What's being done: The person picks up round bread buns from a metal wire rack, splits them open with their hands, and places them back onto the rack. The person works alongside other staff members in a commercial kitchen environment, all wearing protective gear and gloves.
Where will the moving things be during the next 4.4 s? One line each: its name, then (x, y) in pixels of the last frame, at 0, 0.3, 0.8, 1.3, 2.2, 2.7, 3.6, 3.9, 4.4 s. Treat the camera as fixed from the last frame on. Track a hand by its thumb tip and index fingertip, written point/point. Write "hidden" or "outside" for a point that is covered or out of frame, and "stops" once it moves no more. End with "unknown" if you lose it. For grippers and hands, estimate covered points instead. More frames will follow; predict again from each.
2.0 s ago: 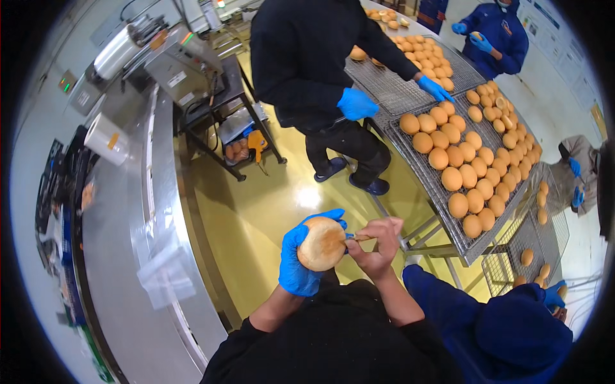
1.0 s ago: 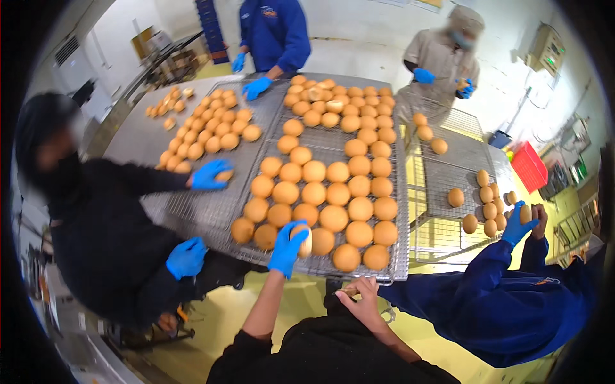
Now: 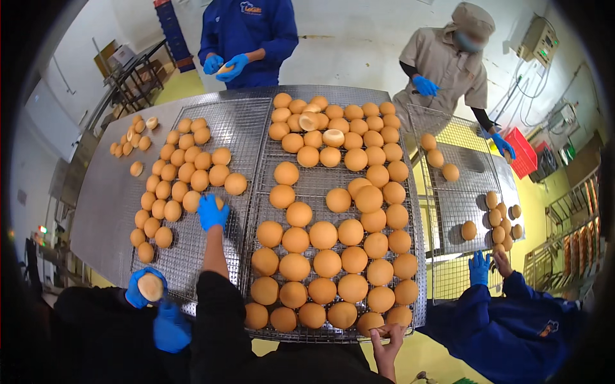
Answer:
small knife: (382, 333) (379, 329) outside outside outside outside outside outside outside
round golden bun: (214, 204) (218, 215) outside outside outside outside outside outside outside
left hand: (225, 209)/(213, 198) (202, 208)/(209, 194) outside/(383, 377) outside outside outside outside/(409, 381) outside/(414, 374) outside/(400, 380)
right hand: (372, 332)/(381, 333) (369, 331)/(381, 329) outside outside outside outside outside outside outside

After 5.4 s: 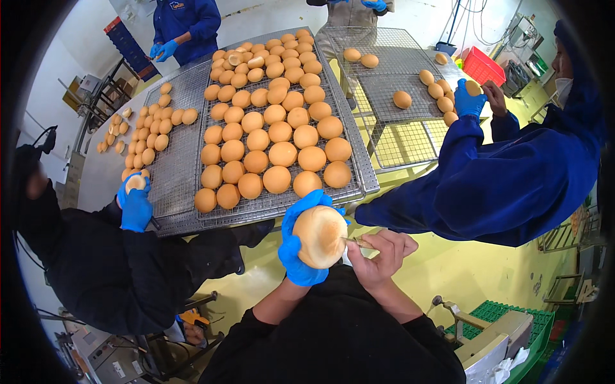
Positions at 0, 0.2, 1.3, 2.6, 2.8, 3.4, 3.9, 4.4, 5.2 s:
small knife: (357, 242) (374, 240) (367, 241) (350, 256) (406, 214) (348, 183) (345, 185) (355, 205) (386, 294)
round golden bun: (320, 236) (311, 234) (325, 231) (334, 233) (348, 249) (271, 115) (284, 107) (284, 107) hidden
round golden bun: (189, 116) (189, 116) (189, 116) (189, 116) (189, 116) (189, 116) (173, 110) (172, 87) (378, 286)
left hand: (288, 236)/(311, 193) (273, 218)/(322, 194) (289, 209)/(330, 193) (304, 218)/(343, 191) (347, 245)/(357, 220) (264, 103)/(253, 91) (191, 124)/(179, 121) (175, 109)/(189, 97) (339, 266)/(382, 224)
right hand: (348, 240)/(368, 237) (359, 237)/(377, 234) (350, 245)/(370, 237) (352, 247)/(369, 241) (392, 212)/(401, 215) (340, 178)/(348, 182) (338, 177)/(345, 181) (345, 202)/(353, 204) (375, 285)/(397, 289)

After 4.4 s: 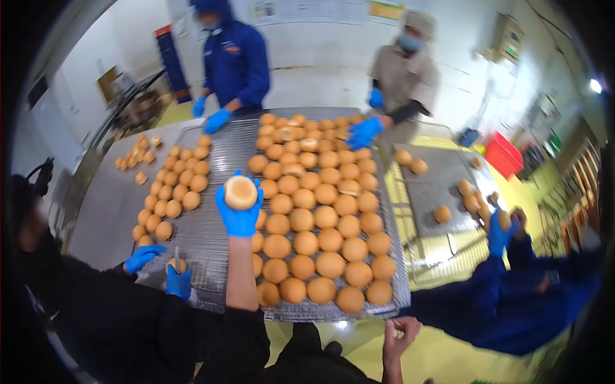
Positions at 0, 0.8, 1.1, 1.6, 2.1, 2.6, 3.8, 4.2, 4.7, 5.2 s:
small knife: (396, 326) outside outside outside (427, 378) outside outside outside outside outside
round golden bun: (240, 193) outside outside outside (392, 382) stops
left hand: (222, 192)/(239, 179) outside/(429, 357) outside/(412, 360) outside/(403, 355) (376, 366)/(411, 353) (375, 361)/(413, 355) (392, 368)/(415, 361) (396, 373)/(413, 361) stops
right hand: (387, 323)/(395, 326) outside outside outside (416, 374)/(429, 376) outside outside outside stops

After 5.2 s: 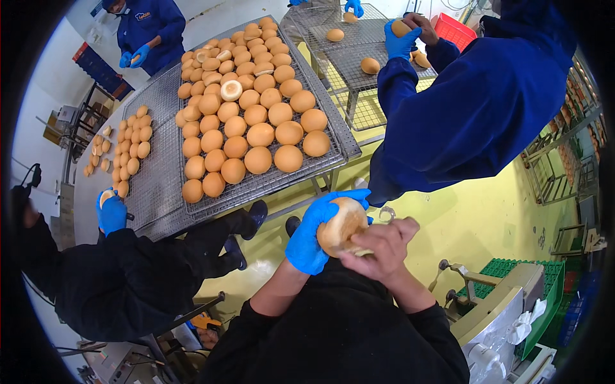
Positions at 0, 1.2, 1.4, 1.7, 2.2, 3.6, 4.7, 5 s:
small knife: (354, 250) (359, 229) (369, 210) (375, 194) (380, 216) (378, 184) (329, 149) (292, 191)
round golden bun: (342, 227) (338, 226) (338, 230) (336, 235) (318, 215) (269, 114) (251, 116) (251, 116)
round golden bun: (143, 150) (143, 150) (143, 150) (143, 150) (143, 150) (143, 150) (178, 123) (259, 151)
left hand: (329, 202)/(360, 195) (324, 208)/(351, 188) (330, 228)/(344, 188) (313, 228)/(336, 187) (288, 193)/(332, 173) (293, 129)/(281, 113) (157, 125)/(167, 111) (209, 147)/(253, 109)
right hand: (342, 245)/(360, 236) (343, 236)/(360, 227) (351, 226)/(365, 222) (360, 194)/(373, 195) (364, 219)/(381, 214) (368, 176)/(377, 179) (318, 147)/(326, 147) (286, 193)/(299, 177)

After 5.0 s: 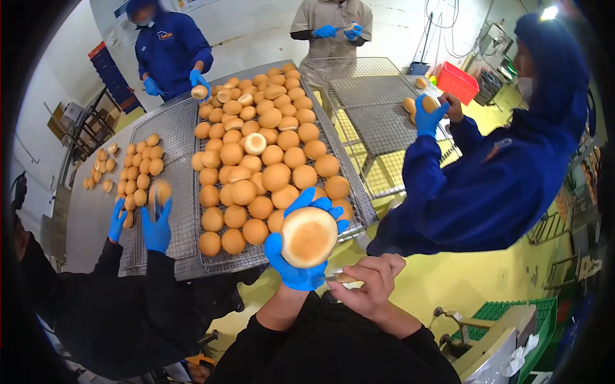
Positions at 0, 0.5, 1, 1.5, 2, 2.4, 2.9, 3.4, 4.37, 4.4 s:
small knife: (340, 277) (365, 295) (372, 290) (374, 289) (365, 298) (368, 313) (369, 295) (378, 274) (351, 296) (351, 290)
round golden bun: (308, 237) (338, 288) (343, 289) (337, 296) (330, 300) (329, 294) (337, 286) (343, 293) (334, 301) (334, 299)
left hand: (266, 233)/(303, 192) (315, 296)/(338, 239) (323, 300)/(341, 243) (316, 305)/(338, 247) (311, 310)/(332, 252) (294, 292)/(339, 251) (306, 279)/(345, 246) (333, 303)/(343, 251) (332, 316)/(330, 259) (332, 316)/(330, 260)
right hand: (332, 277)/(349, 267) (357, 287)/(378, 283) (359, 288)/(381, 284) (357, 292)/(377, 290) (351, 297)/(372, 294) (354, 311)/(374, 305) (354, 297)/(372, 295) (358, 281)/(374, 280) (348, 283)/(360, 285) (348, 282)/(360, 284)

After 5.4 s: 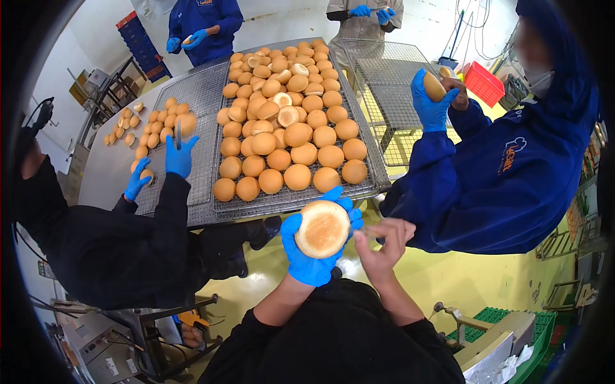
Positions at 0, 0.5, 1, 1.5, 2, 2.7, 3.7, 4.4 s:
small knife: (366, 232) (358, 228) (366, 212) (373, 229) (367, 208) (337, 189) (366, 250) (331, 277)
round golden bun: (322, 229) (328, 233) (334, 237) (285, 188) (284, 159) (310, 157) (279, 158) (279, 158)
left hand: (292, 215)/(335, 191) (302, 215)/(342, 197) (331, 228)/(345, 214) (266, 166)/(305, 156) (253, 129)/(303, 121) (285, 132)/(324, 130) (318, 200)/(310, 182) (287, 284)/(282, 280)
right hand: (346, 238)/(364, 234) (339, 239)/(356, 233) (354, 216)/(367, 217) (363, 228)/(372, 231) (357, 205)/(365, 207) (329, 191)/(342, 181) (356, 253)/(365, 251) (320, 284)/(331, 276)

